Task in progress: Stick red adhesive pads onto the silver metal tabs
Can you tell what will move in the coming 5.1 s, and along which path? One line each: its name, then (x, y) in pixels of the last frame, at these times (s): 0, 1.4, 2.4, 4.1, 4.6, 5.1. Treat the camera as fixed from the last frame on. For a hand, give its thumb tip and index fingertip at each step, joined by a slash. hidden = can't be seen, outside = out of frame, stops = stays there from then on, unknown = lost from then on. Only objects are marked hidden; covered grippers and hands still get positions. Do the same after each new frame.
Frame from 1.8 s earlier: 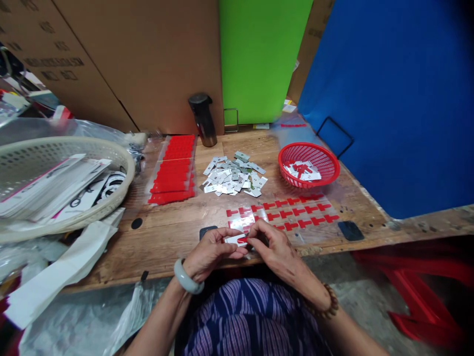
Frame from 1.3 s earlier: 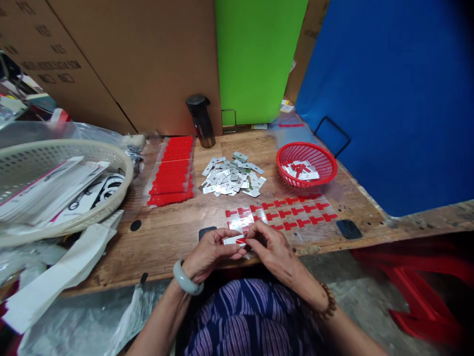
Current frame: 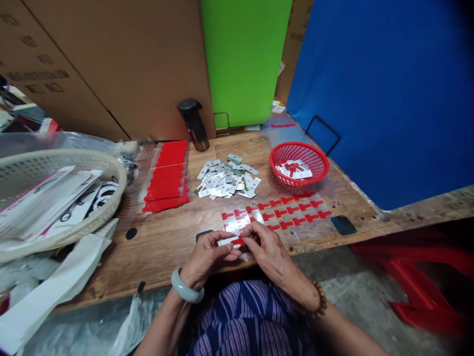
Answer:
silver metal tab: hidden hidden hidden (231, 215) (240, 231) (239, 235)
left hand: (239, 246)/(235, 237) (238, 245)/(235, 235) (244, 243)/(240, 235) (236, 210)/(240, 218) (244, 225)/(247, 236) (242, 232)/(242, 238)
right hand: (249, 238)/(245, 241) (248, 226)/(243, 227) (244, 237)/(247, 242) (236, 220)/(243, 221) (247, 224)/(239, 218) (245, 229)/(239, 224)

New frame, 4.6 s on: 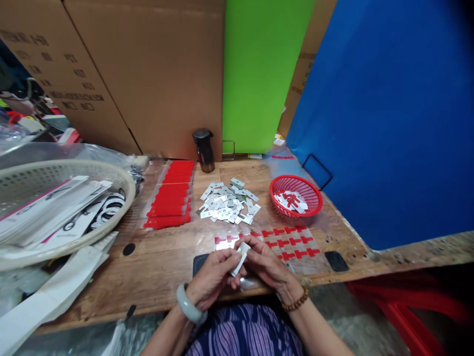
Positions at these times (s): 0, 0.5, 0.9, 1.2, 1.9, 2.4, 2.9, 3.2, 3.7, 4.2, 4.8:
silver metal tab: (240, 259) (238, 263) (212, 241) (218, 235) (223, 234) (222, 234) (231, 246) (234, 257) (238, 258) stops
red adhesive pad: hidden hidden hidden hidden hidden hidden (243, 248) (242, 258) stops
left hand: (245, 254)/(246, 265) (242, 261)/(241, 267) (216, 242)/(215, 244) (221, 235)/(220, 236) (228, 235)/(225, 233) (228, 234)/(223, 231) (233, 253)/(232, 241) (240, 264)/(240, 251) (246, 267)/(244, 252) stops
right hand: (247, 253)/(239, 246) (245, 257)/(239, 252) (245, 242)/(242, 244) (241, 241)/(237, 243) (240, 242)/(236, 245) (239, 249)/(239, 255) (249, 247)/(252, 248) (251, 256)/(251, 257) stops

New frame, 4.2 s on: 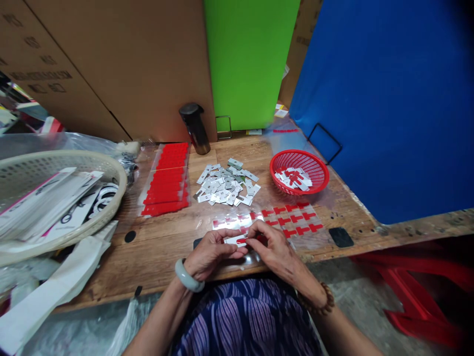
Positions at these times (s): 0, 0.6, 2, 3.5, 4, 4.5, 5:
silver metal tab: (236, 240) (235, 241) (234, 237) (231, 239) (230, 244) (233, 248) (236, 254)
red adhesive pad: (241, 241) (241, 241) (242, 238) (239, 241) (238, 248) (240, 251) (243, 260)
right hand: (252, 239)/(250, 242) (252, 239)/(251, 242) (251, 238)/(250, 239) (247, 237)/(245, 237) (243, 239)/(241, 240) (243, 248)/(244, 251) (247, 259)/(248, 258)

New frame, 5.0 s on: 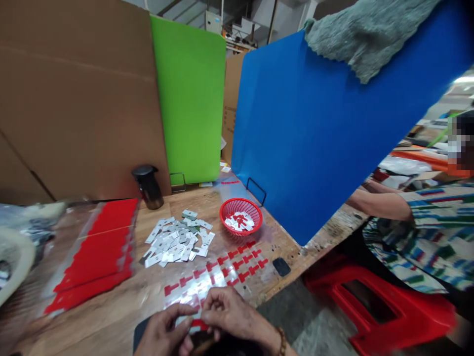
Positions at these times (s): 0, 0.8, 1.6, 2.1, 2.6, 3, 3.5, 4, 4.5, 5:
silver metal tab: hidden hidden hidden (199, 249) (198, 256) (180, 289) (189, 303) (165, 294) (172, 292) (170, 293)
right hand: (202, 320)/(203, 319) (207, 258)/(204, 259) (206, 253)/(202, 250) (198, 250)/(200, 245) (203, 257)/(208, 259) (189, 288)/(192, 290) (196, 295)/(193, 290) (204, 288)/(203, 292) (197, 294)/(193, 299) (198, 297)/(192, 300)

